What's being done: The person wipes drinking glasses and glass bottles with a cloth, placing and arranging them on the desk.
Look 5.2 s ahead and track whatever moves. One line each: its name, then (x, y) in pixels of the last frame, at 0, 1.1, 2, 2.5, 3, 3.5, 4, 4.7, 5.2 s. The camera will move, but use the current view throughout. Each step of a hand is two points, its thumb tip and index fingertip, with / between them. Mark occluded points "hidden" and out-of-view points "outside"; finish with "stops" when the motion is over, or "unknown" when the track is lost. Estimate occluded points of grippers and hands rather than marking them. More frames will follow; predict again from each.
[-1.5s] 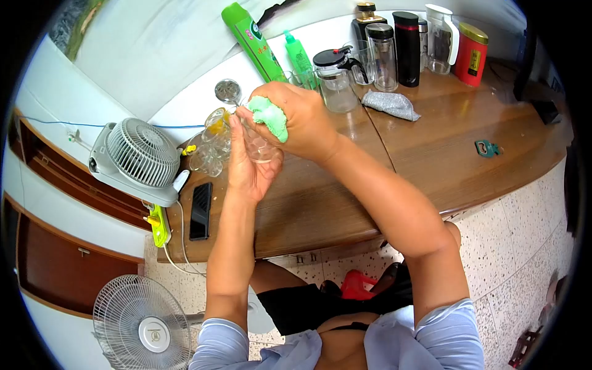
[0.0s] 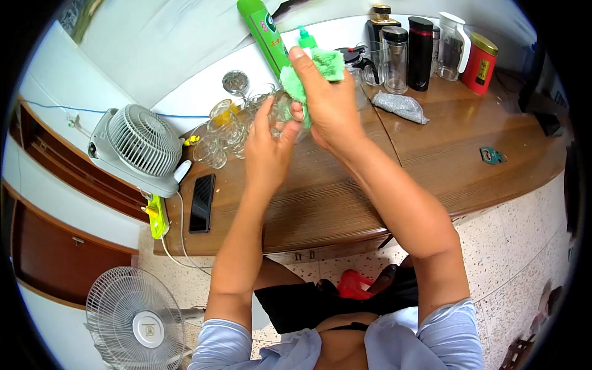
green cloth: (313, 72) (286, 129) (259, 148) (290, 150) (260, 144) (305, 144) (276, 126) (323, 138) (309, 137)
flared clear drinking glass: (288, 116) (266, 128) (265, 134) (265, 136) (243, 130) (283, 124) (264, 118) (295, 127) (308, 128)
left hand: (294, 117)/(267, 100) (244, 107)/(276, 104) (240, 111)/(268, 103) (247, 111)/(280, 107) (216, 126)/(242, 117) (254, 114)/(274, 112) (228, 106)/(256, 104) (264, 112)/(285, 110) (290, 110)/(308, 113)
right hand: (294, 52)/(292, 67) (267, 113)/(257, 93) (256, 139)/(250, 125) (268, 108)/(270, 96) (248, 149)/(258, 129) (297, 85)/(294, 97) (265, 128)/(271, 111) (303, 88)/(302, 99) (297, 137)/(304, 97)

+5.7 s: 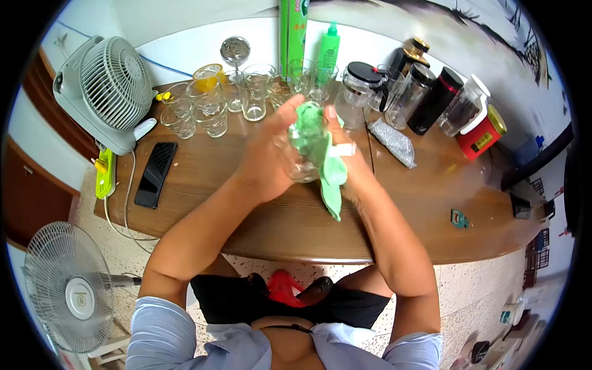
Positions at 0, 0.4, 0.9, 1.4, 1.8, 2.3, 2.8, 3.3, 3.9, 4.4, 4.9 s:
green cloth: (326, 162) (298, 143) (289, 136) (288, 160) (290, 160) (301, 183) (310, 191) (315, 197) (308, 194) (287, 188) (300, 210)
flared clear drinking glass: (302, 153) (297, 146) (329, 124) (323, 130) (300, 163) (312, 155) (324, 148) (336, 140) (321, 152) (306, 175) (307, 166)
left hand: (294, 108)/(313, 107) (283, 106)/(298, 106) (279, 94)/(298, 100) (290, 100)/(308, 106) (284, 106)/(315, 113) (289, 111)/(319, 119) (306, 128)/(323, 134) (307, 129)/(336, 146) (299, 120)/(331, 131) (291, 111)/(321, 124) (298, 119)/(327, 133)
right hand: (334, 106)/(315, 116) (279, 161)/(301, 121) (331, 111)/(342, 125) (328, 116)/(341, 135) (297, 138)/(319, 157) (303, 130)/(316, 157) (327, 115)/(332, 142) (344, 109)/(347, 139) (328, 129)/(337, 156) (315, 142)/(326, 171) (306, 133)/(322, 157)

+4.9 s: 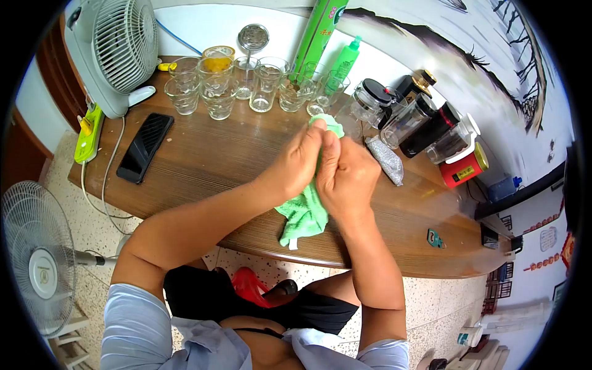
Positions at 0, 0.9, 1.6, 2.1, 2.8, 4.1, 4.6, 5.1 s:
green cloth: (303, 208) (304, 192) (315, 205) (302, 181) (294, 190) (298, 185) (301, 207) (304, 216)
flared clear drinking glass: (322, 166) (327, 151) hidden hidden (317, 145) (319, 152) (322, 152) (326, 151)
left hand: (321, 119)/(340, 139) (313, 113)/(345, 139) (326, 126)/(341, 137) (310, 108)/(340, 127) (309, 110)/(332, 130) (311, 113)/(333, 137) (318, 117)/(327, 113) (334, 136)/(334, 115)
right hand: (327, 135)/(336, 161) (334, 139)/(342, 133) (356, 123)/(356, 148) (314, 148)/(326, 169) (325, 148)/(334, 127) (328, 143)/(319, 139) (310, 150)/(315, 149) (341, 129)/(336, 139)

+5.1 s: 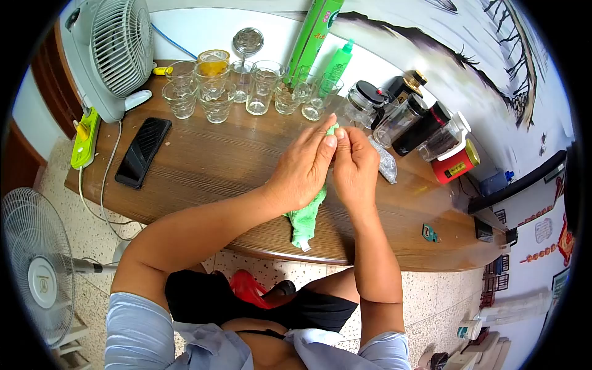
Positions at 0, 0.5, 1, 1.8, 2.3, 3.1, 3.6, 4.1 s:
green cloth: (305, 215) (309, 190) (301, 189) (298, 192) (295, 198) (298, 199) (304, 206) (303, 203)
flared clear drinking glass: (324, 152) (328, 152) (317, 151) hidden hidden (319, 167) (334, 138) (340, 125)
left hand: (332, 137)/(330, 117) (309, 117)/(334, 136) (304, 116)/(328, 133) (303, 107)/(324, 118) (311, 105)/(325, 110) (312, 118)/(336, 146) (319, 121)/(322, 119) (324, 141)/(337, 160)
right hand: (337, 130)/(333, 140) (339, 133)/(330, 139) (319, 147)/(316, 137) (315, 155)/(309, 146) (313, 154)/(310, 152) (316, 146)/(317, 139) (328, 143)/(338, 131) (345, 129)/(350, 119)

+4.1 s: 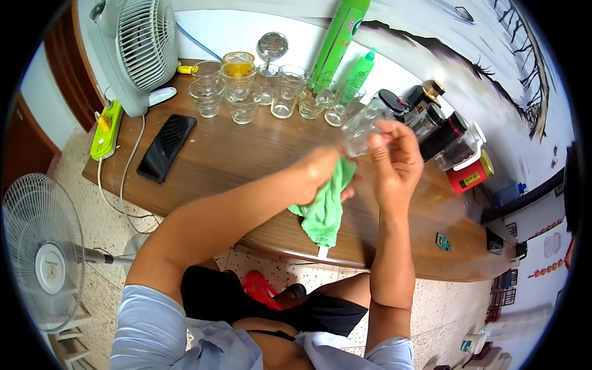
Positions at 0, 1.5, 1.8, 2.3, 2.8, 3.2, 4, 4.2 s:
green cloth: (325, 205) (313, 204) (312, 203) (289, 210) (284, 210) (286, 213) (290, 216) (290, 215)
flared clear drinking glass: (364, 131) (272, 125) stops
tall clear drinking glass: (288, 92) (280, 89) (288, 85) (360, 134) (347, 151) (346, 147) hidden hidden
short clear drinking glass: (314, 102) (314, 102) (314, 102) (314, 102) (314, 102) (314, 102) (289, 95) (284, 96)
left hand: (347, 147)/(359, 165) (333, 145)/(333, 125) (332, 152)/(330, 136) (323, 181)/(300, 184) (311, 181)/(289, 180) (302, 179)/(291, 171) (292, 176)/(296, 173) (292, 174)/(297, 170)
right hand: (371, 136)/(375, 126) (287, 82)/(276, 81) (298, 67)/(287, 64) (373, 119)/(362, 113) (361, 134)/(350, 127) (314, 88)/(308, 72) (275, 78)/(276, 79) (264, 77)/(270, 76)

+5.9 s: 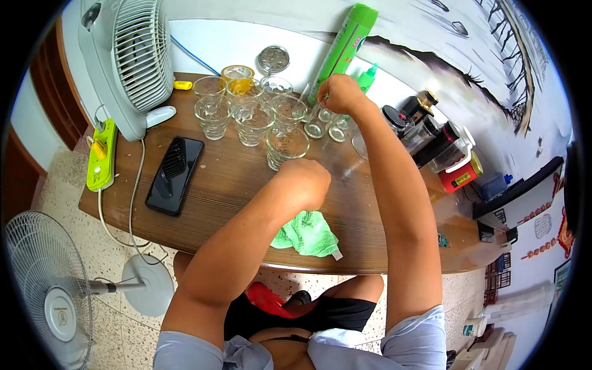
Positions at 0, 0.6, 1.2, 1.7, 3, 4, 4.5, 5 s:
green cloth: (307, 234) (306, 233) (315, 253) (317, 260) (319, 251) (278, 217) (274, 217) (271, 214)
flared clear drinking glass: (286, 147) (286, 147) (282, 147) (304, 162) (180, 116) stops
short clear drinking glass: (289, 113) (289, 113) (289, 113) (289, 113) (289, 113) (290, 117) (295, 125) (307, 127)
left hand: (313, 199)/(307, 192) (314, 200)/(304, 191) (343, 246)/(337, 235) (345, 255)/(339, 247) (356, 217)/(376, 194) (288, 174)/(271, 174) (291, 168)/(272, 170) (300, 170)/(281, 170)
right hand: (326, 102)/(321, 100) (333, 104)/(321, 93) (272, 162)/(280, 118) (300, 177)/(306, 135) (177, 131)/(189, 102) (307, 128)/(303, 122) (312, 134)/(306, 126) (323, 138)/(324, 113)

